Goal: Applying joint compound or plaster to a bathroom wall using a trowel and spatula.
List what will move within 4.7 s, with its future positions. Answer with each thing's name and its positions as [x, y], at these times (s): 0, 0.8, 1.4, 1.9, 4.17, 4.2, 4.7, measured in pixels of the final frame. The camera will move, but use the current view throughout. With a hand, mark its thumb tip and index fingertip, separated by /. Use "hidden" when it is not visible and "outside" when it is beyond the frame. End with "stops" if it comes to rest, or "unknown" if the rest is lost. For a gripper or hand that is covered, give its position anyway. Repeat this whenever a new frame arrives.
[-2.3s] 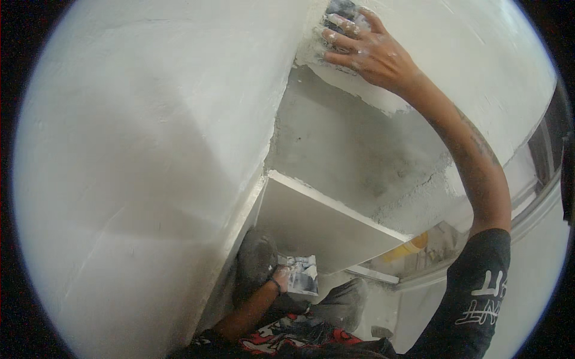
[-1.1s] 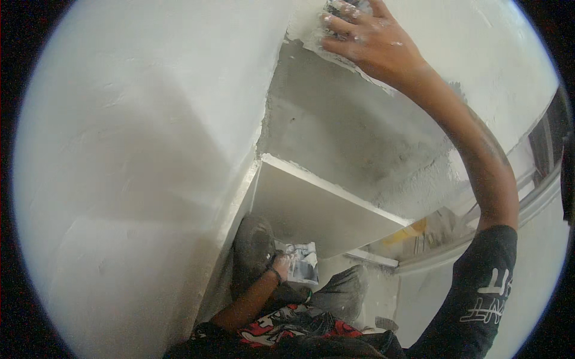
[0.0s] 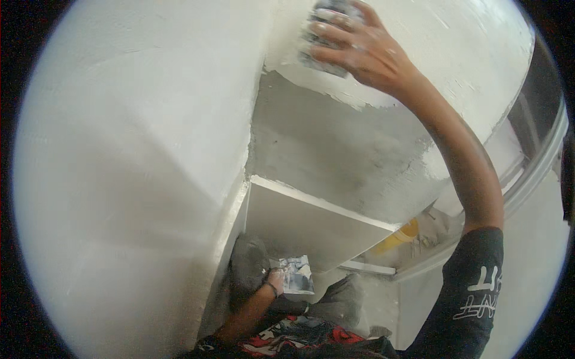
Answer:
dark metal plastering blade: [330, 34] [460, 114] [324, 50] [374, 68] [384, 266] [382, 268] [375, 256]
shiny metal plastering blade: [295, 275] [290, 276] [292, 275] [293, 276] [364, 252] [363, 253] [341, 263]
left hand: [288, 276]/[292, 268] [280, 282]/[286, 268] [283, 280]/[289, 265] [287, 281]/[289, 269] [362, 247]/[364, 240] [362, 247]/[363, 239] [322, 266]/[337, 248]
right hand: [335, 54]/[318, 52] [462, 130]/[450, 120] [336, 75]/[322, 75] [379, 94]/[365, 91] [381, 285]/[397, 256] [379, 286]/[391, 256] [379, 264]/[377, 248]

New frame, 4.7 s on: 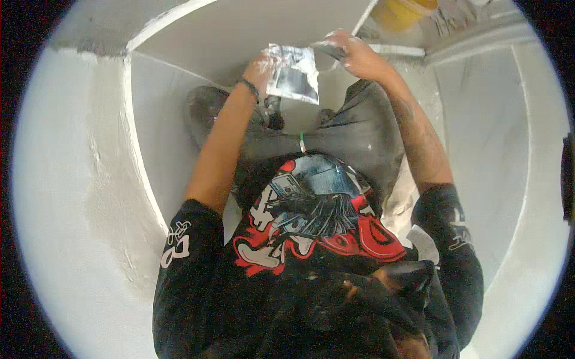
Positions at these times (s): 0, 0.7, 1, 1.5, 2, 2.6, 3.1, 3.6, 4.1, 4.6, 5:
dark metal plastering blade: [328, 50] [290, 79] [324, 81] hidden hidden hidden hidden hidden hidden hidden hidden
shiny metal plastering blade: [292, 73] [253, 49] [289, 51] [264, 103] [258, 94] [267, 95] [272, 92] [273, 91] [274, 88] [266, 90] [268, 88]
left hand: [269, 86]/[279, 57] [256, 54]/[263, 48] [266, 75]/[274, 68] [268, 104]/[262, 91] [264, 90]/[269, 79] [272, 93]/[273, 81] [267, 84]/[275, 77] [264, 81]/[275, 77] [264, 82]/[273, 76] [258, 86]/[265, 79] [261, 83]/[269, 75]
right hand: [338, 60]/[327, 40] [313, 89]/[305, 71] [329, 79]/[320, 70] unknown

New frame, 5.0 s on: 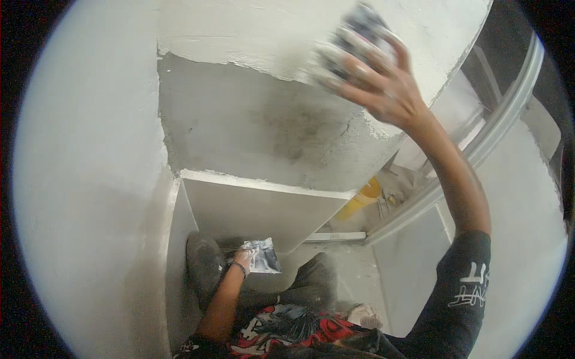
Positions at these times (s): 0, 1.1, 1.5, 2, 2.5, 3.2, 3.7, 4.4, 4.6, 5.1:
dark metal plastering blade: [352, 48] [226, 7] [375, 76] [294, 61] [277, 19] [351, 253] [365, 284] outside outside outside
shiny metal plastering blade: [261, 256] [252, 257] [259, 256] [256, 256] [260, 255] [311, 235] [367, 264] [351, 235] [348, 233] [331, 238]
left hand: [256, 250]/[263, 245] [259, 261]/[257, 247] [265, 260]/[264, 245] [260, 249]/[265, 244] [260, 250]/[264, 242] [297, 225]/[304, 215] [373, 256]/[383, 252] [349, 235]/[353, 237] [344, 236]/[347, 235] [332, 239]/[335, 238]
right hand: [348, 86]/[330, 83] [241, 42]/[207, 48] [376, 102]/[357, 95] [311, 96]/[294, 97] [290, 54]/[273, 55] [350, 268]/[369, 249] [358, 304]/[371, 290] outside outside outside

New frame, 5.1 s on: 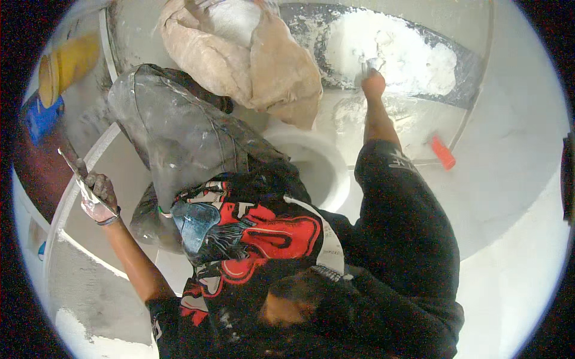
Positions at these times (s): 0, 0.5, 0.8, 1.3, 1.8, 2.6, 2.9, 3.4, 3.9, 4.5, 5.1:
dark metal plastering blade: [369, 66] [359, 59] [376, 58] [348, 53] [350, 45] hidden hidden outside [101, 165] hidden [128, 301]
shiny metal plastering blade: [84, 181] [90, 198] [90, 210] [89, 200] [94, 209] [121, 258] outside [122, 325] [110, 327] [94, 272] [97, 238]
left hand: [84, 187]/[82, 161] [91, 210]/[87, 183] [91, 214]/[86, 190] [88, 211]/[83, 187] [92, 217]/[88, 195] [104, 258]/[89, 238] outside [111, 331]/[72, 304] [112, 331]/[84, 308] [94, 285]/[72, 264] [84, 241]/[76, 233]
right hand: [368, 75]/[370, 71] [352, 66]/[355, 65] [367, 66]/[370, 65] [347, 66]/[347, 61] [351, 57]/[355, 51] unknown

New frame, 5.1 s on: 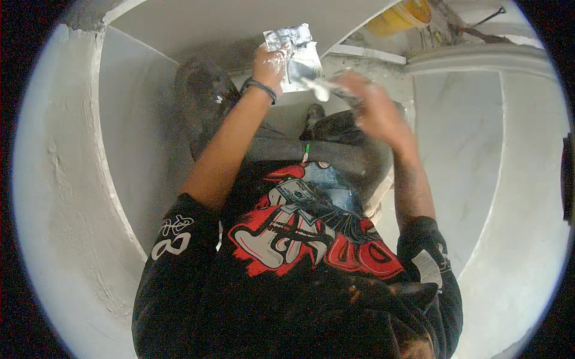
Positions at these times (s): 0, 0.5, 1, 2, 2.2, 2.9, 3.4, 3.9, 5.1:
dark metal plastering blade: [331, 89] [322, 90] [424, 41] hidden hidden hidden hidden hidden hidden
shiny metal plastering blade: [293, 57] [295, 67] [314, 104] [324, 99] [320, 99] [319, 99] [318, 98] [315, 98] [312, 98]
left hand: [290, 46]/[295, 42] [293, 52]/[298, 48] [303, 91]/[317, 86] [324, 110]/[324, 91] [314, 105]/[321, 87] [302, 96]/[309, 88] [307, 97]/[313, 86] [312, 103]/[316, 89] [310, 95]/[315, 86]
right hand: [358, 104]/[334, 82] [347, 106]/[324, 83] [452, 60]/[449, 41] unknown

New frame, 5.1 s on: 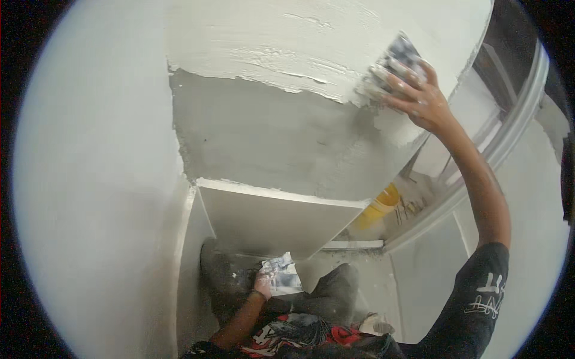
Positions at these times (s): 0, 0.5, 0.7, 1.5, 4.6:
dark metal plastering blade: [394, 72] [299, 59] [238, 38] [382, 89] [375, 209]
shiny metal plastering blade: [281, 275] [288, 273] [285, 274] [284, 273] [327, 232]
left hand: [280, 272]/[284, 265] [281, 276]/[286, 268] [281, 272]/[286, 266] [277, 268]/[283, 261] [322, 238]/[324, 221]
right hand: [402, 100]/[390, 98] [314, 91]/[294, 93] [248, 65]/[234, 66] [382, 120]/[368, 119] [375, 226]/[373, 202]

